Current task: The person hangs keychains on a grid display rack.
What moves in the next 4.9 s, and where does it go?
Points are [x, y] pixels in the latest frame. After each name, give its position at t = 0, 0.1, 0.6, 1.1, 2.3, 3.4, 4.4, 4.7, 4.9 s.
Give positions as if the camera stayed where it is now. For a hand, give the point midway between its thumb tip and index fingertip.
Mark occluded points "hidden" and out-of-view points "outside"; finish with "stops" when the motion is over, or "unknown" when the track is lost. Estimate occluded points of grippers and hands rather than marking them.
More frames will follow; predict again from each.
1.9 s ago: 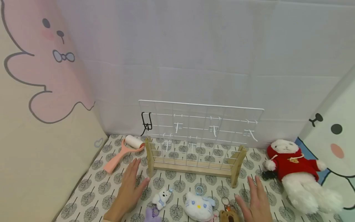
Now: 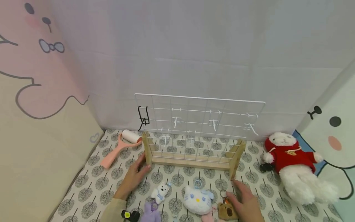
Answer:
brown capybara plush keychain: [226, 211] [226, 211] [226, 211] [223, 211] [241, 163] [245, 147] stops
right hand: [228, 186] [226, 188] [221, 193] [221, 199] [253, 152] [252, 146] [211, 199] [210, 203] [210, 204]

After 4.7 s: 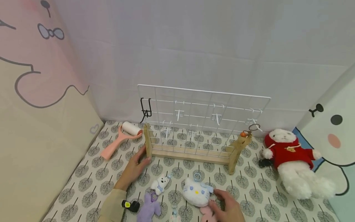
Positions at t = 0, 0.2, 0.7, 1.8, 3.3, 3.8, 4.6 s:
pink plush keychain: [207, 214] [207, 214] [207, 214] [210, 214] [212, 154] [209, 144] [211, 143]
right hand: [209, 196] [209, 198] [212, 197] [219, 192] [221, 141] [221, 126] [219, 125]

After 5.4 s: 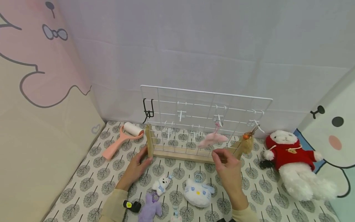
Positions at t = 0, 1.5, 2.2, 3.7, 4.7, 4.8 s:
Hello Kitty head plush keychain: [199, 194] [197, 195] [197, 196] [185, 156] [188, 150] [188, 150]
right hand: [212, 153] [197, 178] [195, 179] [193, 144] [194, 155] [193, 157]

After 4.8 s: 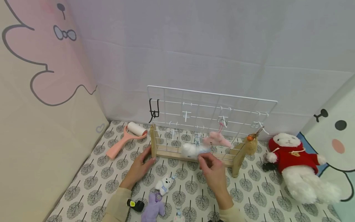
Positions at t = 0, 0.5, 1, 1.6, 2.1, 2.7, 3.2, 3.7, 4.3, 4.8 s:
white bear plush keychain: [179, 219] [179, 219] [179, 219] [179, 219] [179, 219] outside [181, 202] [180, 170] [184, 143] [184, 140]
right hand: [197, 158] [191, 173] [183, 192] [177, 205] [176, 206] [179, 209] [181, 188] [182, 157] [184, 127] [185, 124]

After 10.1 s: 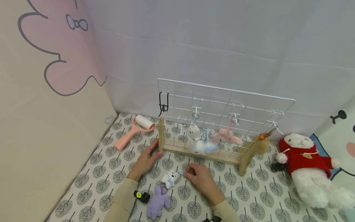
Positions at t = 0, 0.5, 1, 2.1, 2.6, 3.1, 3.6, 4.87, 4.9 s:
white plush keychain with blue scarf: [171, 179] [172, 179] [175, 175] [178, 155] [178, 148] [179, 144] stops
right hand: [184, 175] [183, 172] [180, 168] [178, 149] [180, 140] [181, 139] [177, 149] [160, 184] [160, 184]

